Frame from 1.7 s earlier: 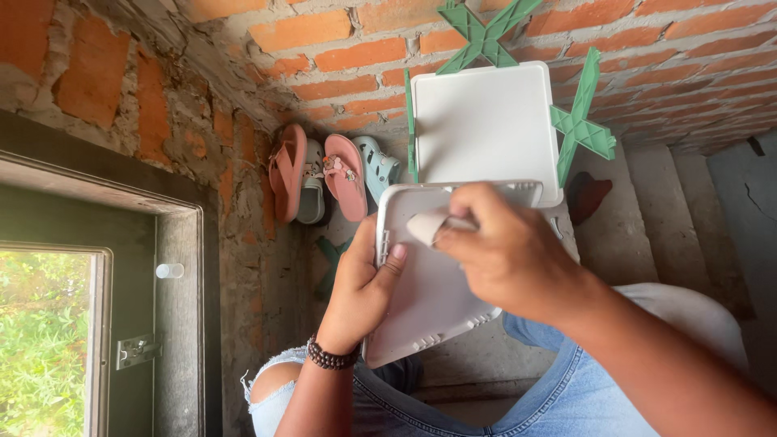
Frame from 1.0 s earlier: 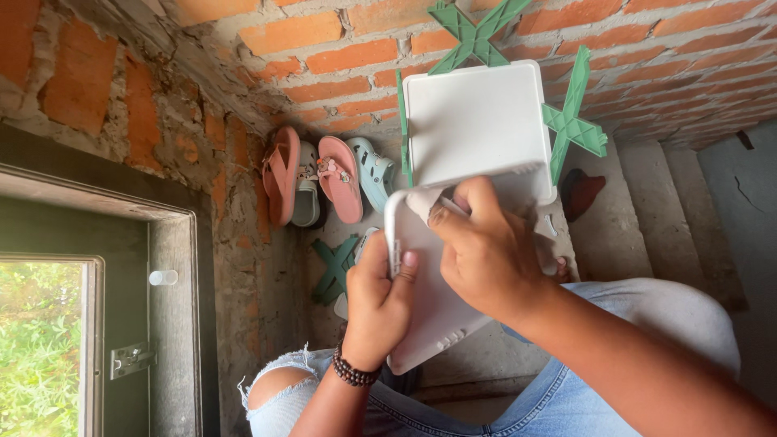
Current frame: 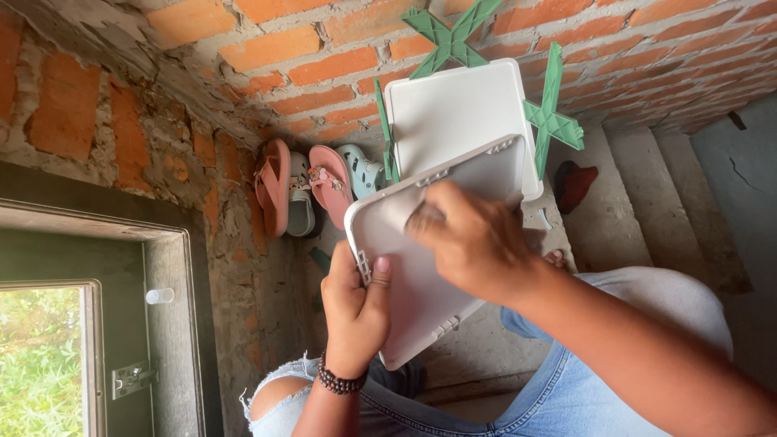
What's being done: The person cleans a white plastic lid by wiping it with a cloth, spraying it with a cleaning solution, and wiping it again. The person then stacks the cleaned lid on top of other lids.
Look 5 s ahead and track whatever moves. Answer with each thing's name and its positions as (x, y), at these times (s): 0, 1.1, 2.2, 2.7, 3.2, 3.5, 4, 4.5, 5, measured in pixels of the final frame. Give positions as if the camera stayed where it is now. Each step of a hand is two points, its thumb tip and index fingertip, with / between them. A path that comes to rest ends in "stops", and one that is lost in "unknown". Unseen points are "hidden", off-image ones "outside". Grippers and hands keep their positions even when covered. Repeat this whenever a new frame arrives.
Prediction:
white square plastic lid: (431, 249) (417, 235) (407, 219) (385, 211) (365, 217) (405, 214) (336, 185) (347, 188) (361, 192)
beige cloth: (407, 212) (455, 181) (522, 220) (514, 210) (440, 190) (371, 223) (503, 197) (342, 234) (491, 126)
left hand: (389, 257)/(381, 251) (358, 269)/(351, 248) (339, 272)/(331, 247) (298, 233)/(306, 222) (286, 235)/(306, 202) (310, 237)/(330, 204) (230, 255)/(252, 219) (255, 255)/(272, 218) (256, 247)/(273, 206)
right hand: (427, 227)/(391, 218) (462, 170)/(448, 161) (517, 126)/(517, 115) (521, 177)/(505, 142) (469, 194)/(469, 89) (349, 265)/(345, 196) (537, 194)/(511, 191) (380, 259)/(352, 236) (483, 150)/(458, 112)

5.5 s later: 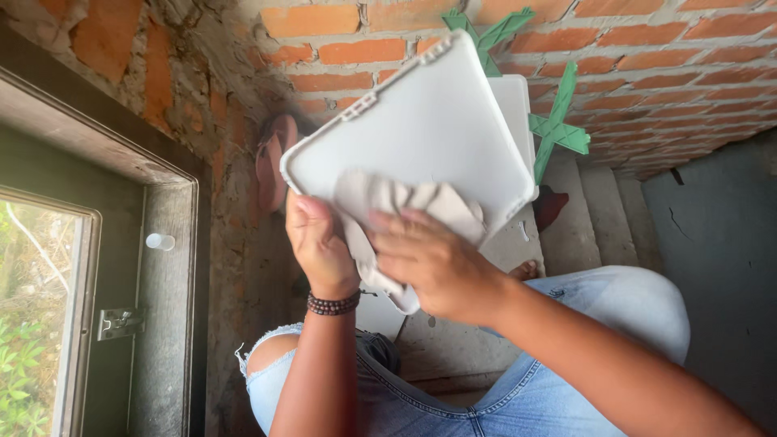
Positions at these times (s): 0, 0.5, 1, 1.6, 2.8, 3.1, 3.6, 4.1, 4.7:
white square plastic lid: (413, 158) (399, 145) (388, 148) (477, 140) (385, 150) (381, 140) (432, 166) (463, 111) (474, 116)
beige cloth: (401, 216) (650, 141) (435, 247) (433, 259) (434, 267) (586, 202) (567, 199) (545, 184) (560, 199)
left hand: (309, 194)/(319, 152) (270, 197)/(298, 172) (301, 201)/(323, 188) (291, 212)/(305, 180) (297, 198)/(317, 194) (269, 201)/(291, 189) (309, 191)/(336, 194) (451, 243)/(432, 199) (390, 225)/(368, 198)
right hand: (414, 263)/(391, 262) (625, 165)/(641, 130) (422, 291)/(420, 280) (435, 272)/(432, 262) (457, 284)/(429, 272) (603, 193)/(615, 147) (591, 193)/(574, 131) (546, 189)/(565, 147) (566, 200)/(567, 159)

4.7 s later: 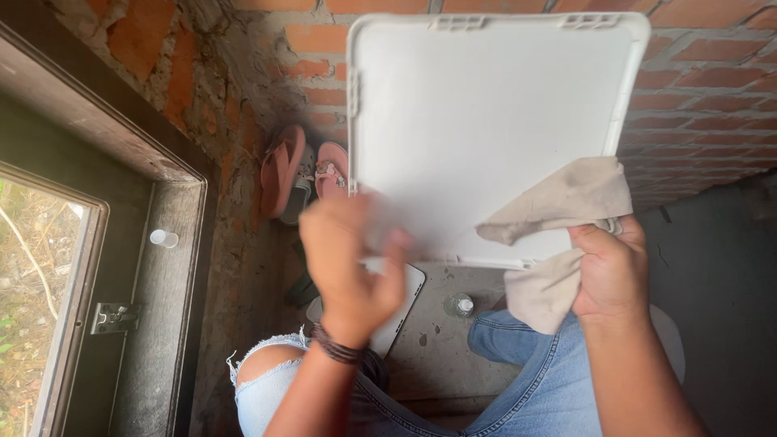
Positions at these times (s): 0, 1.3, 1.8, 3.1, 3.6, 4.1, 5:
white square plastic lid: (486, 140) (449, 207) (388, 157) (435, 199) (451, 205) (463, 206) (427, 180)
beige cloth: (565, 225) (507, 205) (641, 238) (596, 193) (503, 185) (489, 166) (614, 219)
left hand: (397, 242)/(378, 213) (395, 228)/(385, 194) (328, 207)/(311, 174) (348, 215)/(345, 181) (412, 233)/(401, 206) (436, 241)/(424, 231) (362, 216)/(353, 185)
right hand: (571, 226)/(573, 186) (536, 222)/(516, 182) (659, 213)/(649, 182) (634, 169)/(620, 121) (519, 160)/(524, 139) (471, 178)/(473, 163) (673, 199)/(654, 166)

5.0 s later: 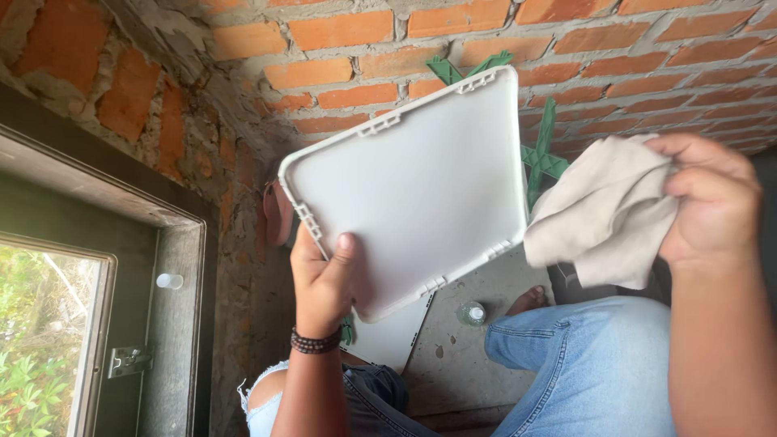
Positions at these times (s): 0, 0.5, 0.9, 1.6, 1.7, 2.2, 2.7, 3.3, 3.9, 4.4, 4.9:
white square plastic lid: (410, 194) (462, 204) (400, 250) (381, 245) (375, 232) (429, 238) (412, 239) (423, 240) (380, 210) (410, 233) (514, 284)
beige cloth: (605, 212) (563, 228) (523, 242) (492, 248) (482, 248) (513, 239) (395, 290) (530, 182) (406, 299) (609, 171) (463, 143)
left hand: (350, 236)/(340, 206) (368, 232)/(348, 210) (319, 270)/(354, 209) (266, 251)/(313, 221) (268, 249)/(317, 220) (339, 243)/(374, 215) (331, 238)/(362, 221) (322, 246)/(350, 215) (298, 252)/(326, 219) (276, 253)/(314, 225) (367, 239)/(403, 228)
right hand: (661, 187)/(638, 156) (555, 225)/(538, 198) (517, 296)/(504, 282) (455, 322)/(439, 311) (456, 331)/(440, 306) (515, 229)/(544, 169) (419, 327)/(396, 311) (535, 172)/(533, 149) (397, 344)/(379, 331) (630, 152)/(620, 124) (535, 111)/(517, 89)

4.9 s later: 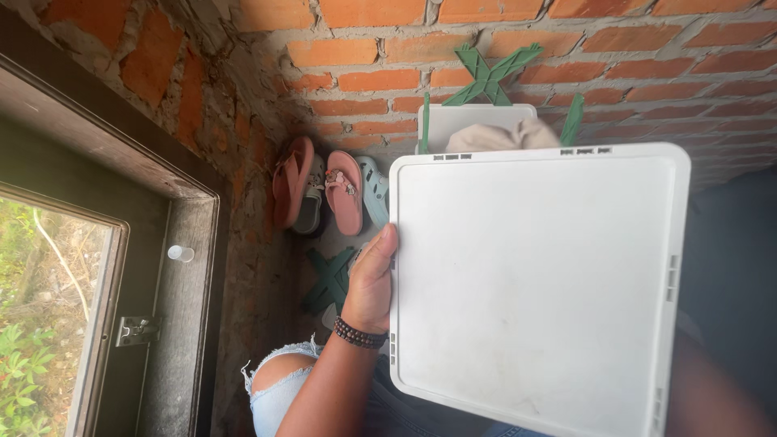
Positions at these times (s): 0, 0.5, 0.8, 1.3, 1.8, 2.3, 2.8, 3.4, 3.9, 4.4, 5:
white square plastic lid: (532, 285) (509, 272) (475, 269) (481, 277) (439, 243) (379, 194) (294, 153) (298, 159) (324, 158) (449, 128) (546, 135)
beige cloth: (500, 137) (678, 146) (695, 195) (560, 178) (540, 145) (423, 316) (491, 336) (386, 312) (397, 312) stops
left hand: (386, 228)/(423, 221) (371, 228)/(410, 219) (374, 249)/(409, 229) (402, 254)/(421, 245) (345, 238)/(373, 215) (304, 228)/(333, 232) (186, 235)/(213, 189) (193, 231)/(216, 192) (218, 227)/(249, 191) (383, 219)/(392, 197) (436, 221)/(428, 193)
right hand: (570, 114)/(553, 90) (629, 161)/(615, 130) (669, 203)/(653, 159) (442, 190)/(427, 158) (553, 164)/(547, 128) (439, 339)/(425, 313) (505, 302)/(488, 294) (389, 291)/(386, 276) (428, 257)/(421, 246) (549, 176)/(540, 140) (645, 143)/(640, 114)

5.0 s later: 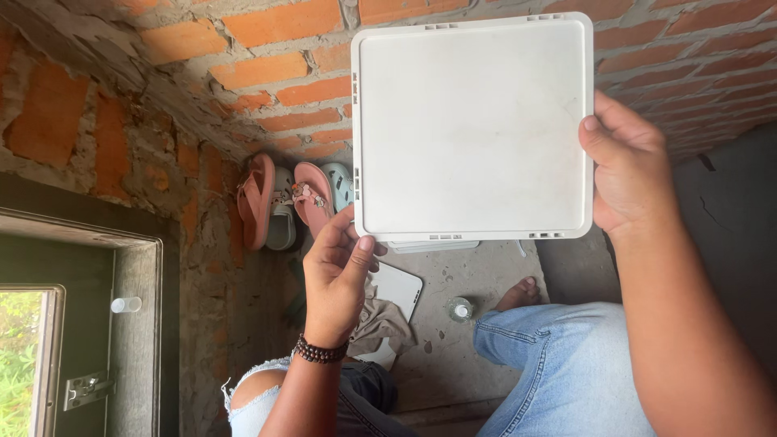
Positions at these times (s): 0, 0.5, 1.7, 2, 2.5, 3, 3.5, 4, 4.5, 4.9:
white square plastic lid: (474, 131) (458, 134) (408, 142) (465, 100) (457, 105) (532, 68) (482, 102) (460, 121) (465, 117) (465, 109)
left hand: (372, 240)/(364, 209) (372, 246)/(362, 219) (257, 118)/(252, 86) (335, 127)/(322, 62) (355, 189)/(355, 149) (352, 203)/(343, 155) (379, 216)/(364, 166) (380, 199)/(368, 157) (397, 191)/(371, 153) (403, 173)/(376, 140)
right hand: (580, 123)/(573, 90) (562, 130)/(561, 90) (533, 154)/(517, 124) (569, 124)/(549, 97) (555, 132)/(540, 110) (620, 108)/(599, 97) (576, 126)/(557, 116) (552, 143)/(537, 129) (554, 135)/(552, 123) (553, 122)/(546, 117)

